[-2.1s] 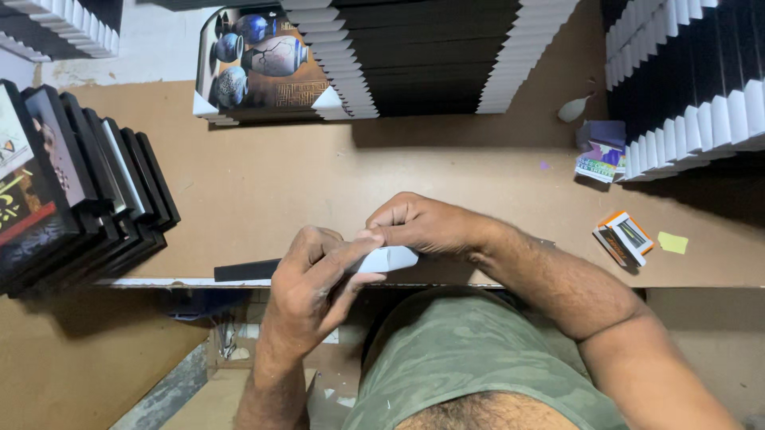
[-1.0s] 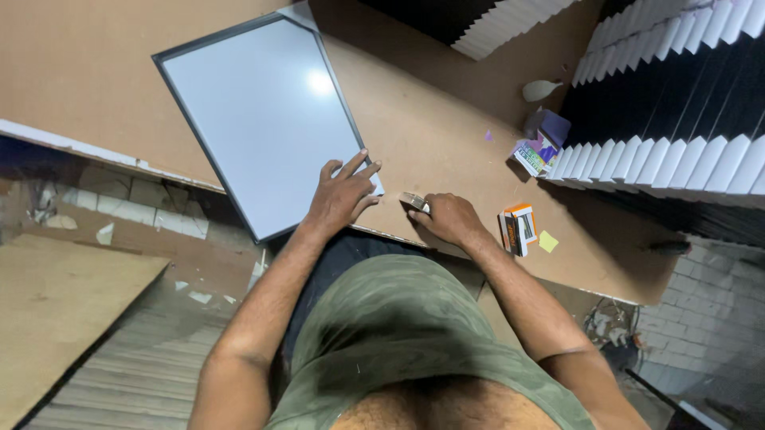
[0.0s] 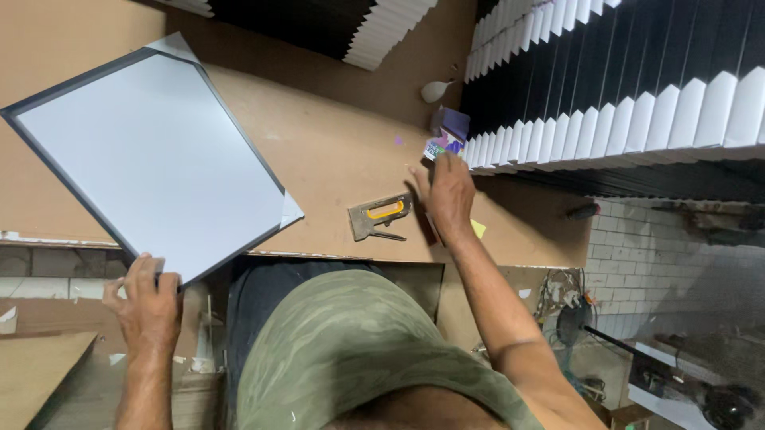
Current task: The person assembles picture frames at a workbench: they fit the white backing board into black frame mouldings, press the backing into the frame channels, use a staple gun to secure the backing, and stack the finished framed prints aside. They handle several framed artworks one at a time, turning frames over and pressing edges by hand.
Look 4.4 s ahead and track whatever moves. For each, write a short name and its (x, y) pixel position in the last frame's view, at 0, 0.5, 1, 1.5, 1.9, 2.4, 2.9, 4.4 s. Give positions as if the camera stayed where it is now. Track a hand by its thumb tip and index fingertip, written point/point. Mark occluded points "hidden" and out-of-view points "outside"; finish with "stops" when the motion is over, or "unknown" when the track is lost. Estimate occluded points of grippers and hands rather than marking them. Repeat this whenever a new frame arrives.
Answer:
black-framed orchid print with white backing: (153, 161) (183, 267) (175, 254) (123, 264) (109, 278) (207, 252) (204, 190) (199, 183)
white cardboard corner protector: (290, 211) (358, 220) (372, 223) hidden hidden hidden (271, 92) (274, 88)
white cardboard corner protector: hidden hidden (436, 114) (299, 200) (296, 212) (355, 262) (325, 211) (327, 207)
left hand: (179, 279)/(184, 269) (134, 348)/(125, 330) (207, 251)/(186, 211) (269, 224)/(222, 176) (284, 255)/(258, 237) (337, 295)/(348, 246) (332, 220)/(328, 212) (257, 255)/(233, 233)
right hand: (411, 175)/(432, 161) (442, 162)/(444, 153) (461, 136)/(462, 137) (363, 195)/(367, 174) (363, 216)/(364, 192) (364, 214)/(371, 231) (366, 248)/(374, 217) (362, 229)/(386, 221)

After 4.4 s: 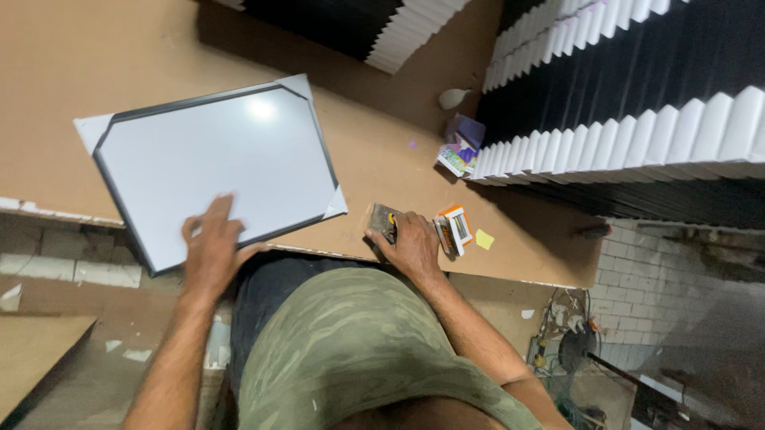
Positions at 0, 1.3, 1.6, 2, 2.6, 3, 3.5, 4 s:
black-framed orchid print with white backing: (215, 171) (190, 226) (189, 223) (189, 224) (231, 210) (206, 154) (194, 147) (195, 150)
metal and yellow staple gun: (390, 225) (366, 276) (366, 276) (366, 276) (388, 236) (393, 227) (349, 218) (342, 217)
white cardboard corner protector: (296, 84) hidden hidden hidden hidden (85, 78) (65, 86) (65, 85)
white cardboard corner protector: (338, 204) hidden hidden hidden hidden (241, 39) (228, 45) (217, 37)
white cardboard corner protector: hidden (377, 192) (322, 205) (315, 203) (304, 198) (316, 204) (315, 200) (311, 199)
left hand: (266, 247)/(244, 223) (321, 260)/(279, 188) (294, 233)/(242, 200) (294, 250)/(280, 225) (286, 205)/(292, 161) (314, 222)/(306, 212) (321, 213)/(313, 203) (314, 221)/(309, 198)
right hand: (371, 229)/(396, 223) (414, 204)/(421, 194) (372, 206)/(374, 191) (363, 229)/(377, 201) (372, 172)/(378, 185) (384, 250)/(396, 223) (336, 226)/(358, 223) (322, 222)/(346, 220)

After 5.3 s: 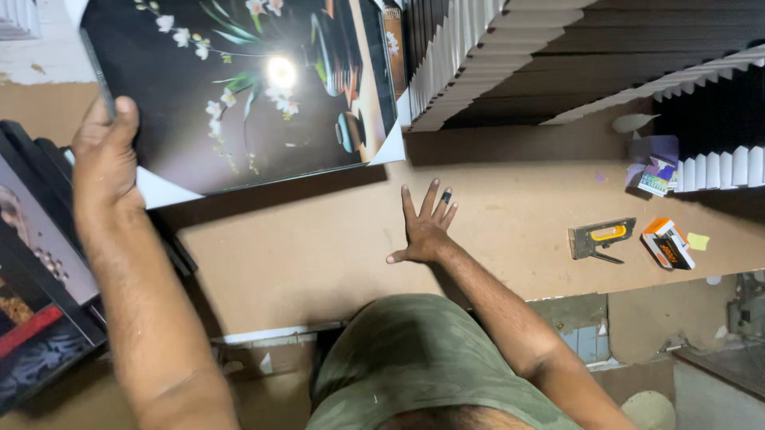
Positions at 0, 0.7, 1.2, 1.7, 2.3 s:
black-framed orchid print with white backing: (245, 90) (295, 48) (295, 53) (285, 56) (285, 56)
left hand: (130, 92)/(133, 65) (211, 36)/(213, 27) (211, 32)/(204, 25) (207, 114)/(179, 97) (83, 336)/(58, 327)
right hand: (387, 267)/(405, 183) (382, 264)/(404, 181) (380, 266)/(402, 180) (374, 266)/(397, 179) (313, 254)/(310, 222)

